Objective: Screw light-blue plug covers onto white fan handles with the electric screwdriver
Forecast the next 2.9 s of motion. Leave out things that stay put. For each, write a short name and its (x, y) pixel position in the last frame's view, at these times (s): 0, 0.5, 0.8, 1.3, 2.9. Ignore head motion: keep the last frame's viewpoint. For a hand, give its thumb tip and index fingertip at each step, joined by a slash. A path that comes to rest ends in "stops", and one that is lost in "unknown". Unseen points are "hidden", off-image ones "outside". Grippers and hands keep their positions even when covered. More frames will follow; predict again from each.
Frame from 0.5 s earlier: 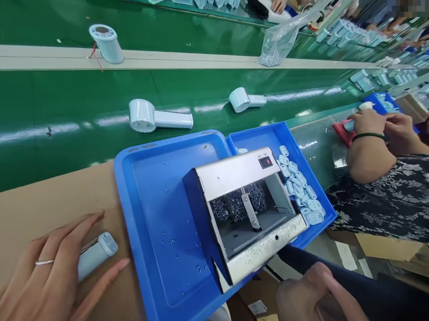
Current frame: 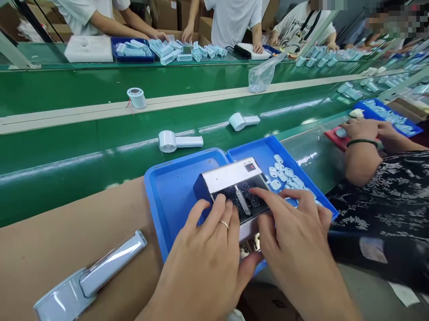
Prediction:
left hand: (256, 241)/(238, 210) (251, 236)/(237, 219) (240, 232)/(229, 224) (242, 236)/(236, 215) (227, 232)/(218, 230)
right hand: (271, 208)/(249, 196) (269, 223)/(250, 214) (275, 218)/(250, 203) (279, 212)/(252, 200) (280, 213)/(259, 198)

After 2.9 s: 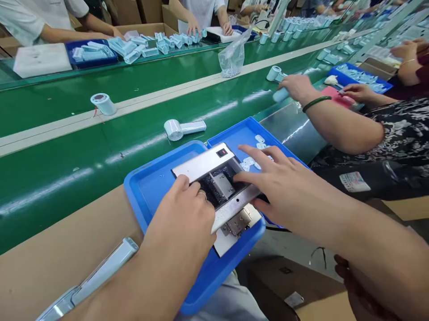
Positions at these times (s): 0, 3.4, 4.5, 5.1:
left hand: (212, 222)/(200, 222) (198, 220)/(201, 217) (185, 224)/(191, 220) (195, 176)/(214, 160)
right hand: (258, 192)/(238, 182) (256, 208)/(235, 192) (259, 191)/(236, 180) (252, 187)/(238, 186)

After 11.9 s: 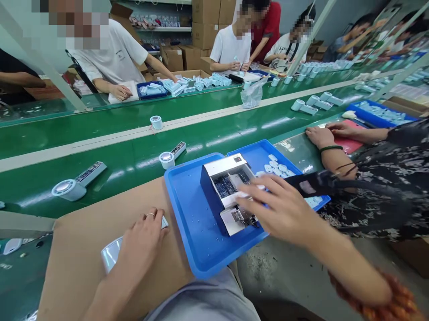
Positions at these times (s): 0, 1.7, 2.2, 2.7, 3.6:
white fan handle: (119, 249) (187, 244) (191, 243) (185, 242) (174, 246)
light-blue plug cover: (164, 223) (194, 242) (198, 241) (197, 242) (195, 249)
black electric screwdriver: (310, 185) (323, 254) hidden hidden (314, 263)
left hand: (160, 222)/(159, 219) (199, 247)/(200, 230) (210, 248)/(204, 228) (210, 249)/(205, 231) (204, 255)/(203, 234)
right hand: (255, 184)/(250, 157) (315, 260)/(325, 224) unknown

